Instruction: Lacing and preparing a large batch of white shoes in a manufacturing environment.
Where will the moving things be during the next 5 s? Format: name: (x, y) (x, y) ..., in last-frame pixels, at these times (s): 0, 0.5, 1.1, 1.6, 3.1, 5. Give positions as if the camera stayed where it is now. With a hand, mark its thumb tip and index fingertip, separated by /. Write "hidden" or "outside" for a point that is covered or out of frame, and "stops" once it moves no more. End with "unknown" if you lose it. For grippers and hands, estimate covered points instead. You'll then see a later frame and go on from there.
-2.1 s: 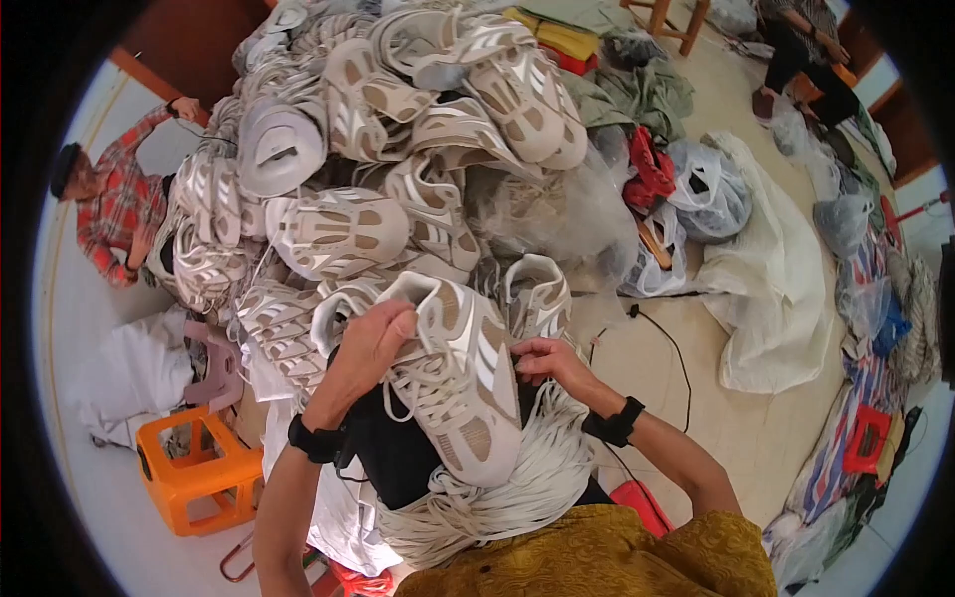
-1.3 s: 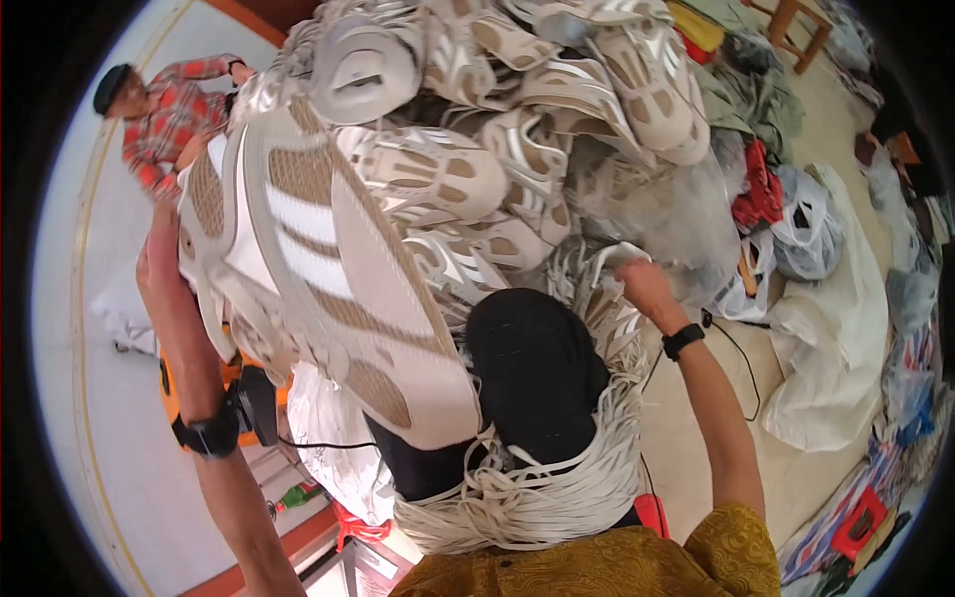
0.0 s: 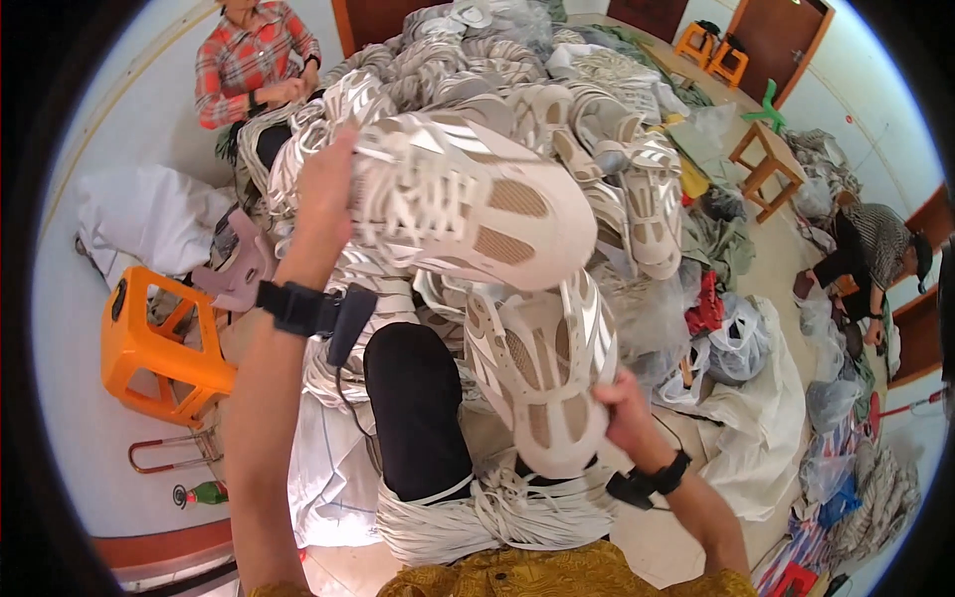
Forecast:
laced beige and white shoe upper: (463, 201) (535, 264) (568, 209) stops
unlaced beige and white shoe upper: (543, 366) (541, 410) (533, 404) stops
left hand: (347, 124)/(368, 143) (506, 161)/(499, 177) (533, 317)/(523, 307) (487, 332)/(495, 315) (519, 469)/(530, 453) (496, 507)/(489, 513)
right hand: (591, 392)/(580, 354) (560, 457)/(546, 427) (557, 450)/(540, 430) (503, 313)/(505, 294) (602, 474)/(606, 469) (900, 312)/(893, 322)

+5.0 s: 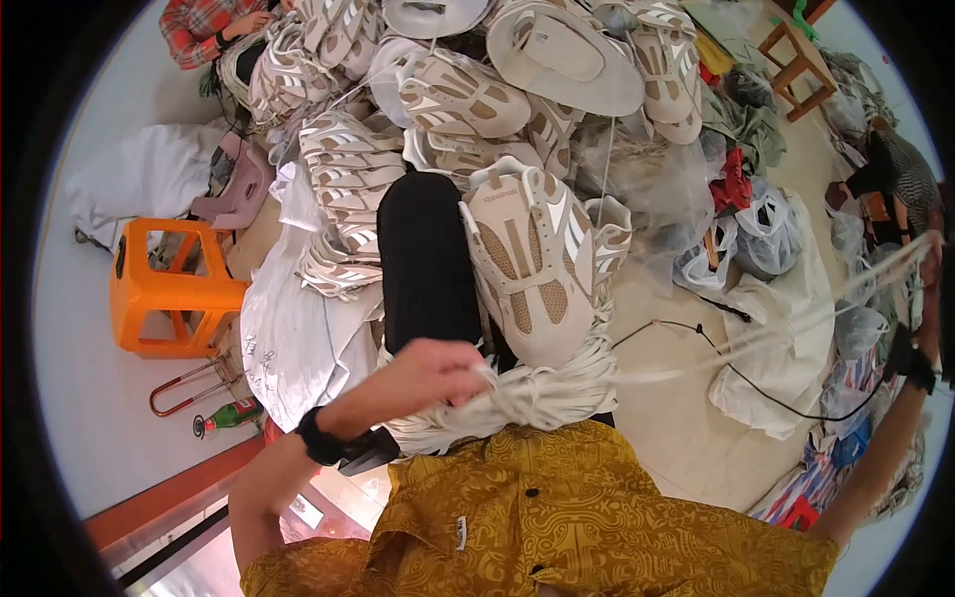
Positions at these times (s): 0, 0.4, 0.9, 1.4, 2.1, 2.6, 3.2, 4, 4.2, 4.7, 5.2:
single white shoelace: (791, 324) (681, 276) (616, 297) (738, 127) (563, 271) (533, 300) (537, 293) (538, 281) (538, 282) (524, 288) (523, 286)
left hand: (483, 384)/(477, 392) (483, 322)/(482, 325) (507, 325)/(513, 283) (303, 123)/(338, 143) (510, 287)/(501, 312) (536, 293)/(535, 331) (546, 358)/(561, 316) (524, 294)/(527, 275) (525, 293)/(525, 285) (539, 361)/(543, 312) unknown

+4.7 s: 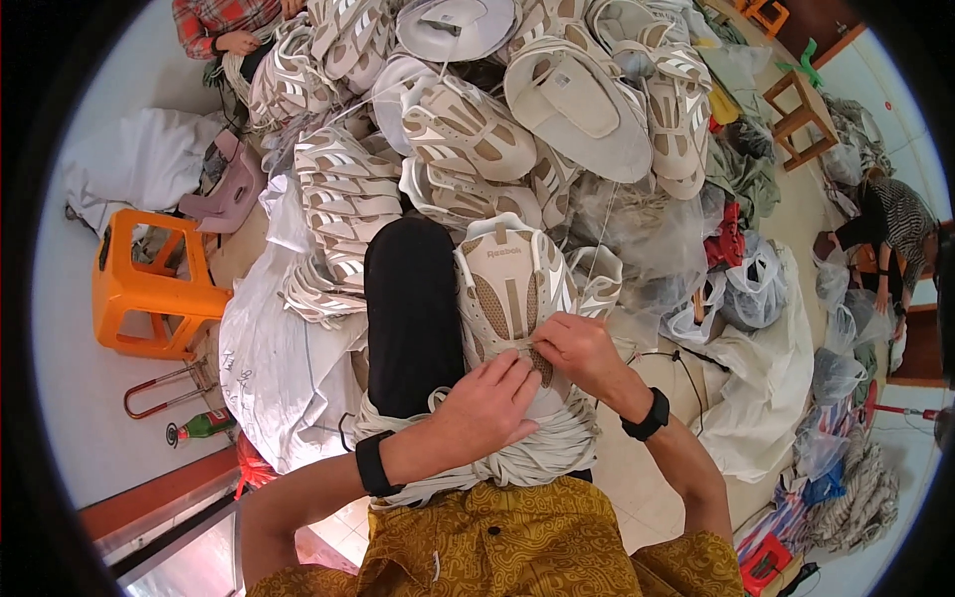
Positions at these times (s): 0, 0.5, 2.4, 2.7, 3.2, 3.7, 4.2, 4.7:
unlaced beige and white shoe upper: (515, 306) (512, 306) (519, 307) (517, 307) (521, 306) (513, 309) (519, 311) (533, 323)
single white shoelace: (515, 346) (513, 343) (513, 344) (514, 343) (523, 331) (518, 331) (470, 367) (508, 339)
right hand: (540, 342)/(546, 341) (538, 331)/(540, 328) (541, 330)/(540, 312) (547, 332)/(543, 316) (534, 332)/(532, 316) (528, 329)/(525, 313) (475, 368)/(473, 353) (554, 373)/(560, 324)

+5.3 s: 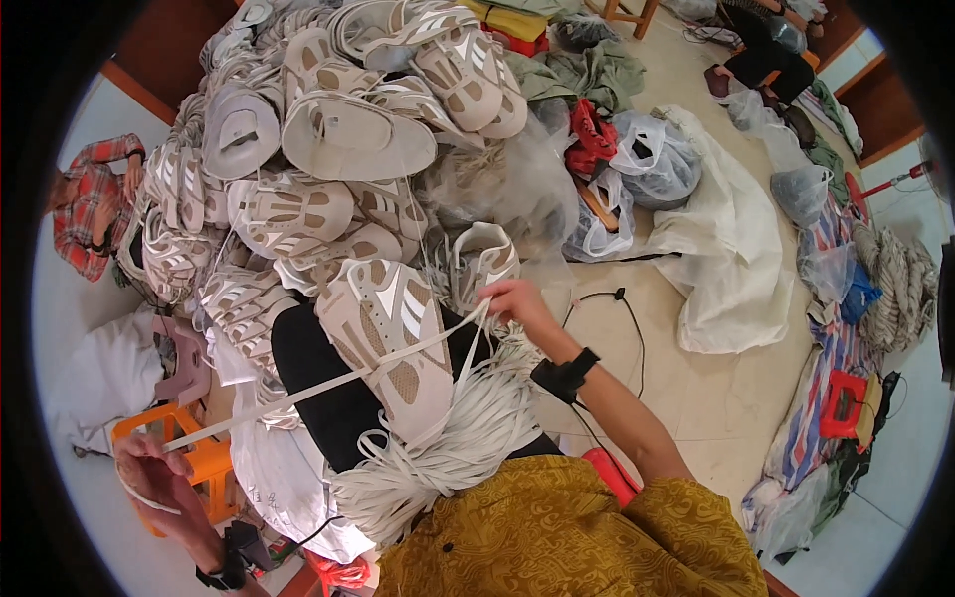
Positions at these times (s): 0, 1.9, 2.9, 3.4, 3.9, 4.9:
single white shoelace: (373, 366) hidden hidden hidden (332, 417) (386, 371)

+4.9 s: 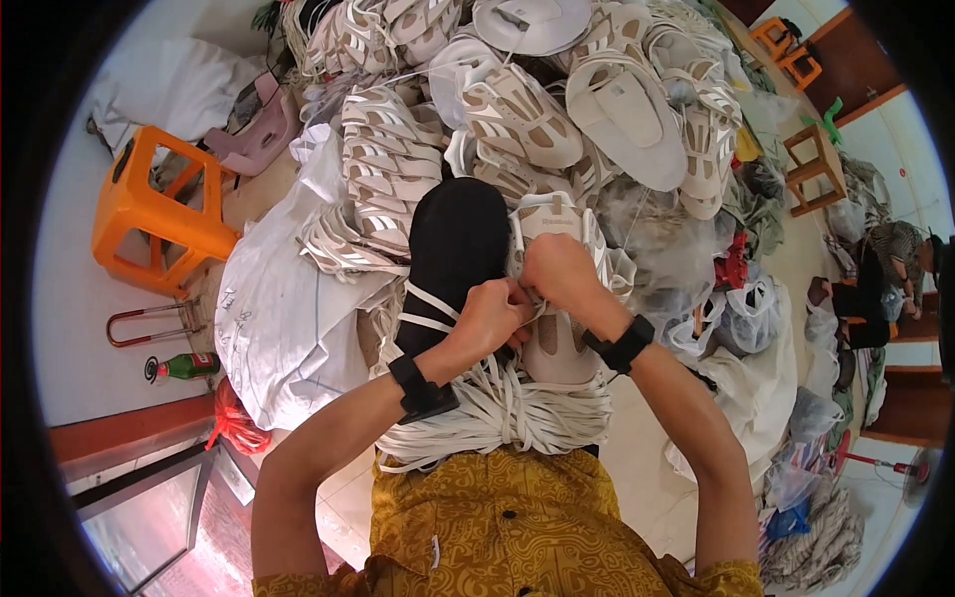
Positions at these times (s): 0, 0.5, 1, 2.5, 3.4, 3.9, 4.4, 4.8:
single white shoelace: (525, 303) (542, 298) (546, 294) (505, 295) (538, 312) (555, 305) (577, 315) (573, 320)
left hand: (531, 307)/(527, 311) (531, 304)/(528, 303) (530, 305)/(530, 298) (503, 307)/(495, 290) (517, 318)/(510, 302) (530, 317)/(527, 304) (566, 320)/(570, 306) (585, 280)/(572, 285)
right hand: (532, 269)/(540, 272) (545, 272)/(547, 277) (540, 272)/(543, 275) (520, 287)/(515, 280) (540, 301)/(531, 292) (576, 272)/(580, 267) (597, 325)/(590, 313) (589, 327)/(580, 325)

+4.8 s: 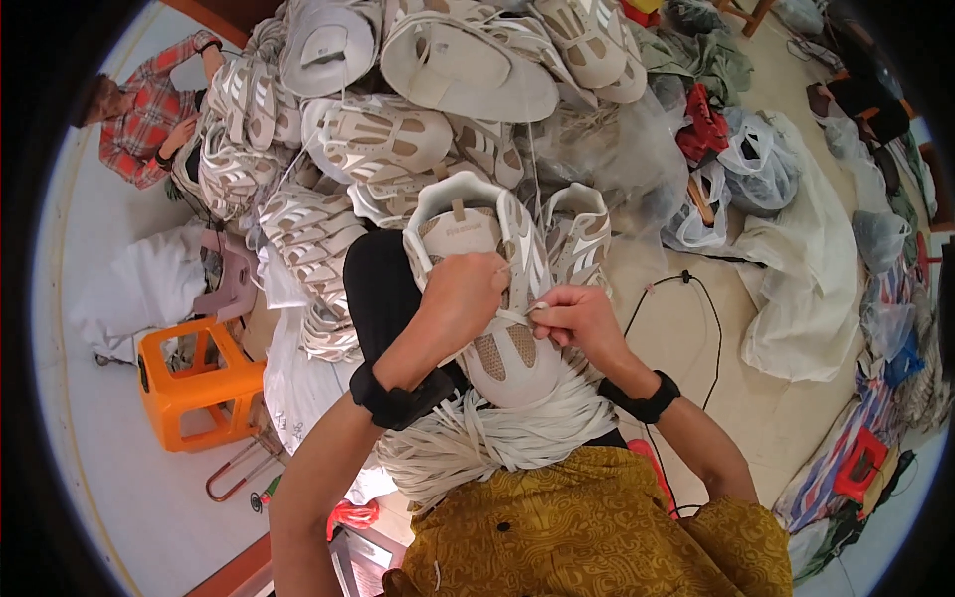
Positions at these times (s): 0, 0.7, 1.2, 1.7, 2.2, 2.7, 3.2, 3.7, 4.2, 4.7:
single white shoelace: (515, 316) (510, 315) (512, 314) (509, 310) (510, 312) (507, 305) (501, 300) (507, 297) (500, 281) (494, 269)
left hand: (499, 272)/(494, 281) (502, 284)/(497, 285) (508, 289)/(511, 285) (502, 294)/(512, 284) (499, 296)/(509, 286) (494, 292)/(509, 287) (497, 293)/(505, 289) (491, 289)/(492, 280) (487, 277)/(509, 267) (490, 267)/(492, 236)
right hand: (538, 313)/(532, 312) (524, 324)/(540, 320) (527, 326)/(540, 325) (529, 320)/(538, 318) (526, 326)/(530, 317) (522, 315)/(527, 294) (529, 306)/(536, 296) (519, 308)/(534, 293) (504, 270)/(506, 267) (487, 275)/(485, 266)

